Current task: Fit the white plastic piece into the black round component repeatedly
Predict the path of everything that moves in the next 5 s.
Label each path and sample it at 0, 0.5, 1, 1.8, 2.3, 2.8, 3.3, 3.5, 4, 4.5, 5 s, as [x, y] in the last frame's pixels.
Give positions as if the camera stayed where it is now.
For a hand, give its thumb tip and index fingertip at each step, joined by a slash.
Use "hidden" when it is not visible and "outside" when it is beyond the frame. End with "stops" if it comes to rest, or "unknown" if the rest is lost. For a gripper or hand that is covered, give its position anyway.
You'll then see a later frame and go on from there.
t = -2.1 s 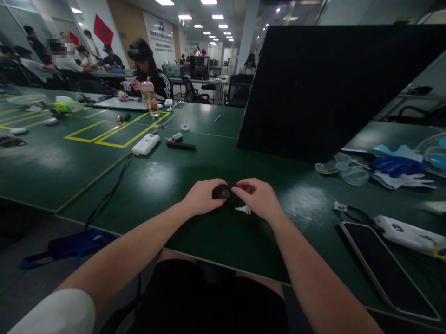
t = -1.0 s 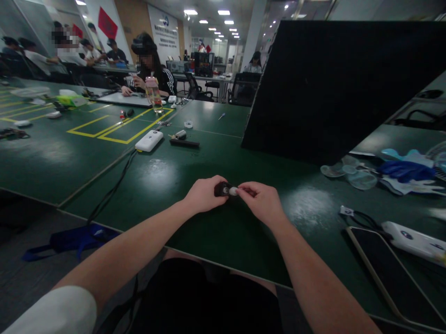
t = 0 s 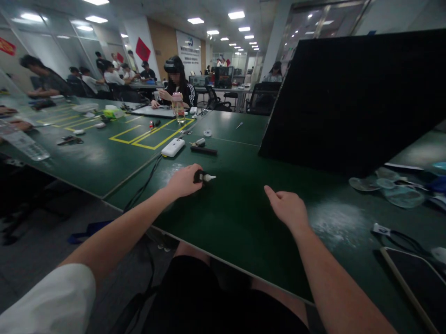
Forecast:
black round plastic housing: [200, 176] [167, 164] [206, 167] [276, 200] [230, 173] [239, 192] stops
white pointed plastic piece: [209, 177] [181, 178] [210, 193] [268, 222] [254, 200] [261, 196] [260, 193] [259, 192] [268, 193] [254, 195] [252, 198]
small round gear wheel: [201, 176] hidden hidden hidden hidden [271, 203] [246, 200] [242, 194] [241, 194] [245, 198] [244, 198]
left hand: [201, 183]/[202, 171] [169, 169]/[170, 159] [210, 169]/[204, 164] [282, 206]/[275, 194] [233, 175]/[228, 169] [235, 197]/[242, 184] [242, 206]/[249, 194] [238, 198]/[243, 187] [239, 199]/[242, 188] [244, 204]/[244, 192] [245, 205]/[243, 192]
right hand: [265, 188]/[272, 207] [260, 195]/[267, 206] [271, 185]/[274, 204] [307, 176]/[293, 186] [261, 200]/[264, 199] [268, 205]/[268, 202] [254, 194]/[254, 191] [263, 189]/[267, 181] [265, 196]/[265, 189] [255, 194]/[254, 193] [257, 192]/[261, 204]

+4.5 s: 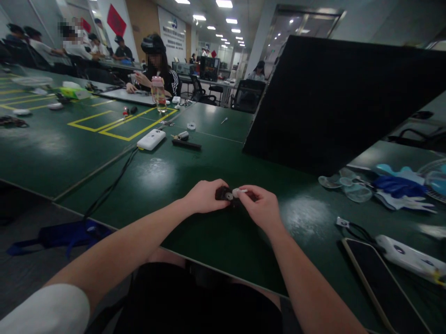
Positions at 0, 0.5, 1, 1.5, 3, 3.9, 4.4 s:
black round plastic housing: [224, 195] [224, 193] [224, 195] [224, 194] [223, 194] [142, 156] [223, 180]
white pointed plastic piece: [238, 193] [236, 196] [236, 197] [236, 197] [236, 197] [162, 175] [162, 175]
small round gear wheel: [229, 196] [227, 195] [227, 196] [227, 196] [226, 195] [165, 184] hidden
left hand: [228, 203]/[227, 190] [228, 203]/[227, 189] [228, 205]/[227, 190] [228, 204]/[227, 190] [227, 204]/[227, 190] [147, 159]/[139, 149] [226, 186]/[221, 175]
right hand: [239, 192]/[238, 191] [241, 190]/[244, 202] [241, 191]/[247, 203] [243, 194]/[244, 199] [253, 185]/[253, 203] [258, 184]/[251, 201] [297, 178]/[277, 182]

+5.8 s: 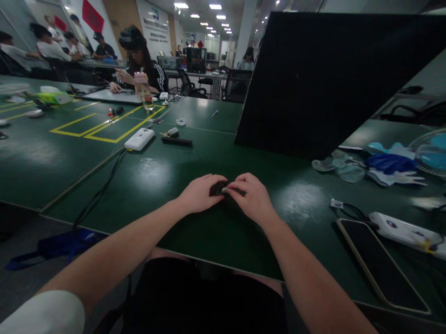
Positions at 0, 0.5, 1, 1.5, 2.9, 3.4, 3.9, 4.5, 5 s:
black round plastic housing: [219, 188] [217, 184] [217, 184] [219, 188] [218, 187] [205, 180] [152, 169] [184, 158] [253, 188]
white pointed plastic piece: [153, 174] [153, 174] [247, 195] [239, 181] [229, 191] [219, 183] [165, 175] hidden hidden
small round gear wheel: [224, 190] [218, 184] [220, 183] [223, 190] [223, 189] [210, 181] hidden hidden hidden
left hand: [222, 196]/[226, 182] [218, 190]/[220, 176] [218, 190]/[220, 176] [222, 195]/[224, 181] [222, 195]/[224, 182] [209, 188]/[210, 175] [151, 179]/[163, 173] [187, 159]/[181, 154] [257, 193]/[254, 180]
right hand: [229, 189]/[228, 188] [249, 194]/[262, 189] [242, 195]/[242, 190] [236, 185]/[237, 170] [230, 187]/[234, 186] [250, 172]/[246, 187] [244, 177]/[244, 192] [259, 171]/[251, 188] [294, 165]/[270, 179]

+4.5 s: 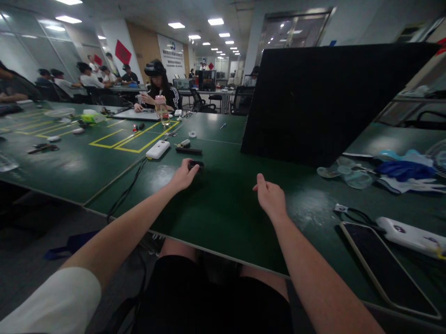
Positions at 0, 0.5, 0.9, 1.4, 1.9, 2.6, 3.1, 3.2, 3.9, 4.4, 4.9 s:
black round plastic housing: [195, 165] [255, 190] [214, 173] [221, 184] [223, 190] [224, 188] [223, 191] [223, 190] [222, 189] [224, 190] [197, 176]
white pointed plastic piece: hidden hidden hidden [240, 201] [241, 199] [243, 196] [236, 186] [236, 187] [233, 189] [233, 191] [206, 177]
small round gear wheel: hidden hidden [232, 199] [237, 193] [226, 191] [226, 189] [227, 192] [226, 191] [225, 190] [227, 192] [200, 178]
left hand: [198, 166]/[192, 162] [258, 194]/[256, 183] [215, 177]/[214, 165] [223, 189]/[224, 177] [227, 197]/[229, 184] [224, 194]/[227, 183] [226, 196]/[229, 185] [226, 196]/[228, 185] [226, 194]/[227, 184] [227, 197]/[227, 184] [201, 183]/[201, 173]
right hand: [259, 175]/[254, 191] [290, 169]/[271, 183] [230, 204]/[230, 195] [238, 190]/[236, 194] [231, 192]/[228, 194] [245, 200]/[247, 199] [236, 191]/[235, 183] [237, 191]/[235, 184] [239, 191]/[237, 188] [248, 179]/[252, 198] [251, 177]/[255, 198]

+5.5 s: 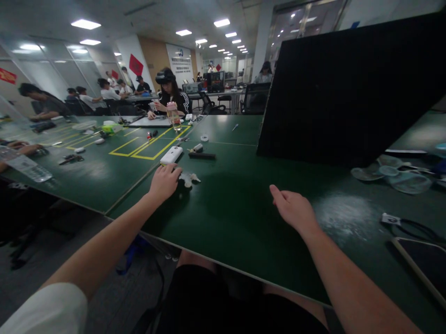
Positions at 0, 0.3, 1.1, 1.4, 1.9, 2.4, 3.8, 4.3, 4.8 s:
black round plastic housing: [193, 170] [186, 165] [277, 196] [225, 173] [243, 194] [247, 200] [244, 198] [243, 198] [198, 186]
white pointed plastic piece: [194, 177] [194, 177] [194, 177] [194, 177] [270, 205] [265, 196] [255, 199] [256, 200] [207, 184]
small round gear wheel: [187, 184] [187, 184] [187, 184] [187, 184] [217, 192] [251, 202] [247, 199] [247, 198] [212, 194]
left hand: [179, 179]/[183, 171] [188, 166]/[183, 162] [277, 198]/[274, 186] [228, 174]/[223, 166] [243, 199]/[245, 186] [251, 207]/[253, 194] [249, 204]/[248, 192] [248, 204]/[248, 191] [201, 192]/[203, 180]

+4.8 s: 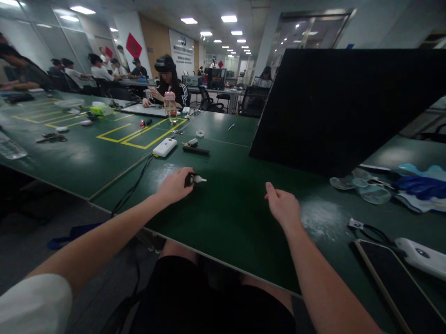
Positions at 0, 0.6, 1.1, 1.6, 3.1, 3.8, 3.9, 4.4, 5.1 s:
black round plastic housing: [190, 179] [165, 160] [218, 166] [237, 165] [233, 195] [232, 194] [233, 194] [233, 194] [228, 193]
white pointed plastic piece: [199, 179] [190, 171] [190, 171] [190, 171] hidden [253, 196] [247, 196] [244, 199] [241, 196]
small round gear wheel: [202, 188] [169, 181] [169, 181] [169, 181] [235, 196] [235, 197] [236, 197] [235, 197] [232, 195]
left hand: [193, 186]/[195, 174] [169, 164]/[164, 155] [220, 168]/[214, 162] [239, 167]/[235, 164] [235, 200]/[237, 187] [236, 200]/[238, 188] [236, 201]/[238, 189] [237, 202]/[237, 189] [232, 199]/[232, 187]
right hand: [268, 185]/[265, 201] [261, 189]/[262, 204] [275, 183]/[268, 198] [255, 196]/[257, 189] [253, 192]/[254, 196] [253, 195]/[250, 191] [248, 194]/[245, 190] [258, 188]/[256, 199] [256, 197]/[264, 212]

